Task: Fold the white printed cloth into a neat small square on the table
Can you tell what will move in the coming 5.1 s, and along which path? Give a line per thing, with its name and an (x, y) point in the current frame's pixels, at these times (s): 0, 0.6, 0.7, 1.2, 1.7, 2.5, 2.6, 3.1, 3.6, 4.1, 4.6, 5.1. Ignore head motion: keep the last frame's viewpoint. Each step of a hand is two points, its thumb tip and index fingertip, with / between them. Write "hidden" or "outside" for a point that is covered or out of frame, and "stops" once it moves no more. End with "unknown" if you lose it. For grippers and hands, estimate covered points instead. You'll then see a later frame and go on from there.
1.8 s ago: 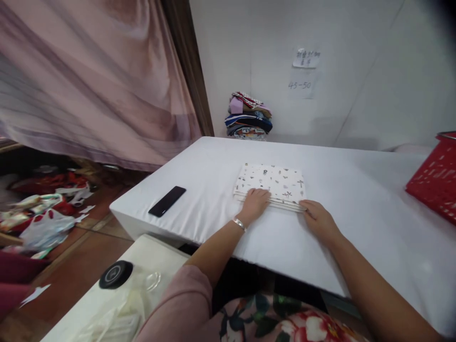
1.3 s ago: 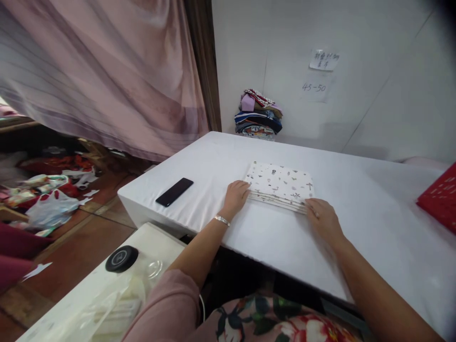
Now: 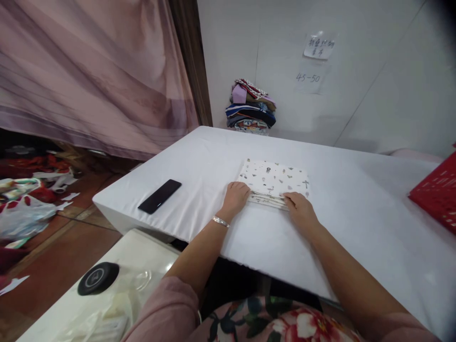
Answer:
white printed cloth: (273, 182) (274, 183) (274, 183) (274, 183) (273, 183) (274, 184) (273, 184) (273, 186) (271, 185) (273, 185) (278, 188) (292, 193)
left hand: (250, 191)/(251, 194) (259, 193)/(261, 194) (259, 193)/(260, 195) (258, 193)/(260, 195) (257, 195)/(259, 196) (264, 199)/(269, 194) (259, 198)/(263, 194) (245, 191)/(249, 189) (257, 191)/(254, 198) (253, 183)/(250, 176) (248, 185)/(245, 177) (269, 206)/(261, 194)
right hand: (287, 199)/(282, 198) (287, 199)/(279, 197) (285, 200)/(278, 198) (285, 199)/(280, 202) (284, 203)/(276, 197) (279, 210)/(271, 198) (279, 210)/(271, 198) (279, 211)/(271, 198) (286, 192)/(284, 184) (294, 196)/(287, 191) (305, 196)/(305, 187) (296, 192)/(293, 184)

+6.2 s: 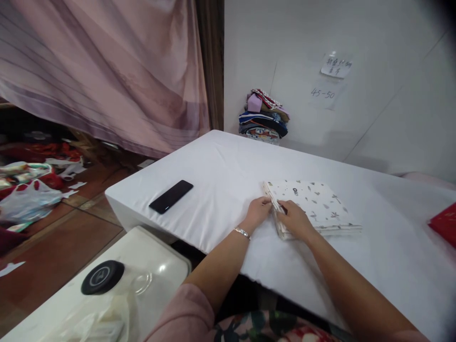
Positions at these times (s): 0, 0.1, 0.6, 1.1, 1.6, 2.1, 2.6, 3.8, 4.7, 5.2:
left hand: (270, 205)/(275, 204) (270, 204)/(274, 204) (266, 202)/(268, 205) (272, 203)/(270, 212) (269, 204)/(271, 210) (270, 204)/(271, 210) (270, 205)/(272, 209) (269, 195)/(269, 196) unknown
right hand: (280, 212)/(275, 205) (282, 211)/(276, 204) (278, 210)/(277, 206) (277, 202)/(278, 206) (275, 206)/(276, 207) (280, 206)/(278, 208) (283, 206)/(281, 207) (283, 206)/(279, 204) (279, 205)/(277, 204) (307, 189)/(304, 185)

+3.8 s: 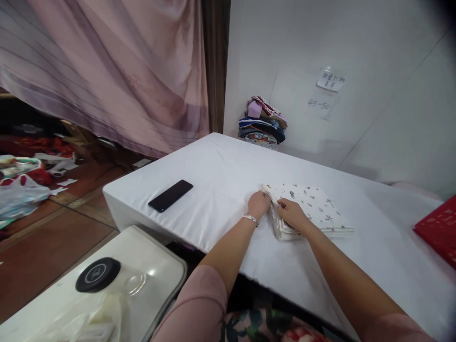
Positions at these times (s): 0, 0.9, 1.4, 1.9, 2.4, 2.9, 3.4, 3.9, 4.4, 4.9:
white printed cloth: (304, 209) (305, 209) (300, 211) (298, 212) (295, 213) (296, 213) (296, 212) (303, 212) stops
right hand: (281, 208)/(276, 206) (277, 207)/(275, 206) (304, 192)/(301, 189) (305, 196)/(306, 191) (299, 187)/(299, 185) (301, 186)/(302, 185) (296, 190)/(297, 184) (280, 209)/(277, 200) (286, 216)/(284, 206) (287, 216)/(284, 206)

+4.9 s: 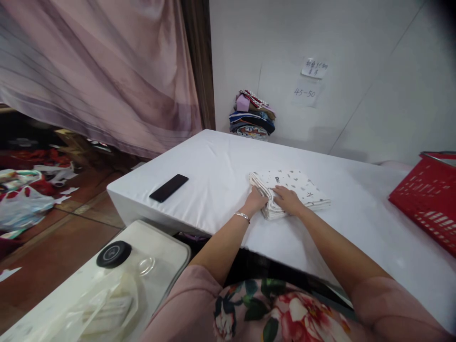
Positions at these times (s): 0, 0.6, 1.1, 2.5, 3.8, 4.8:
left hand: (267, 200)/(258, 189) (267, 205)/(256, 189) (267, 205)/(257, 190) (264, 199)/(254, 189) (247, 181)/(245, 170) (245, 179)/(245, 176)
right hand: (274, 197)/(272, 190) (275, 198)/(271, 194) (273, 210)/(265, 201) (295, 205)/(289, 202) (263, 189)/(262, 184) (261, 196)/(259, 189)

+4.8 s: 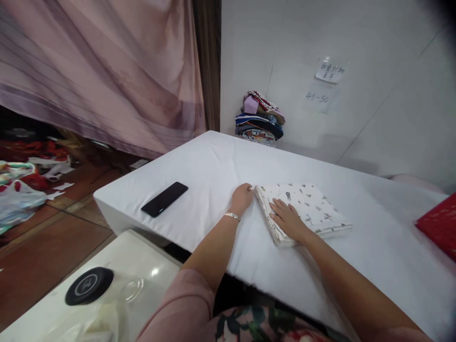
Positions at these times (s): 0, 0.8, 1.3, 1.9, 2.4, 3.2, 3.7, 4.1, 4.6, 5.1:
left hand: (252, 191)/(252, 188) (266, 207)/(263, 213) (263, 207)/(264, 213) (264, 206)/(263, 209) (263, 207)/(263, 209) (266, 210)/(265, 214) (265, 209)/(267, 210) (269, 209)/(264, 213) (267, 212)/(266, 216) (268, 215)/(269, 218)
right hand: (271, 215)/(268, 205) (271, 203)/(269, 206) (270, 207)/(269, 209) (270, 207)/(267, 207) (272, 208)/(269, 206) (274, 209)/(269, 208) (276, 211)/(270, 206) (277, 211)/(273, 206) (277, 210)/(272, 205) (273, 211)/(270, 207)

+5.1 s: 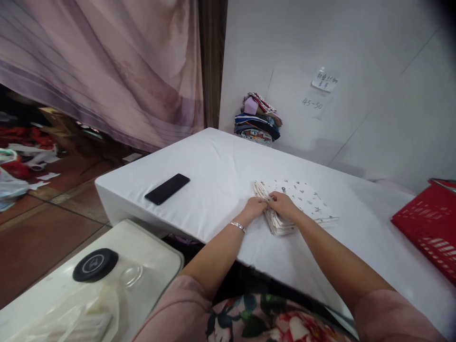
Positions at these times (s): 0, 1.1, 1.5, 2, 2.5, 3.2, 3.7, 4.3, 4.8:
left hand: (265, 206)/(266, 209) (265, 203)/(264, 206) (265, 203)/(263, 206) (267, 203)/(264, 206) (266, 201)/(264, 204) (266, 200)/(267, 202) (264, 199)/(266, 202) (258, 178)/(265, 182) (257, 183)/(253, 180)

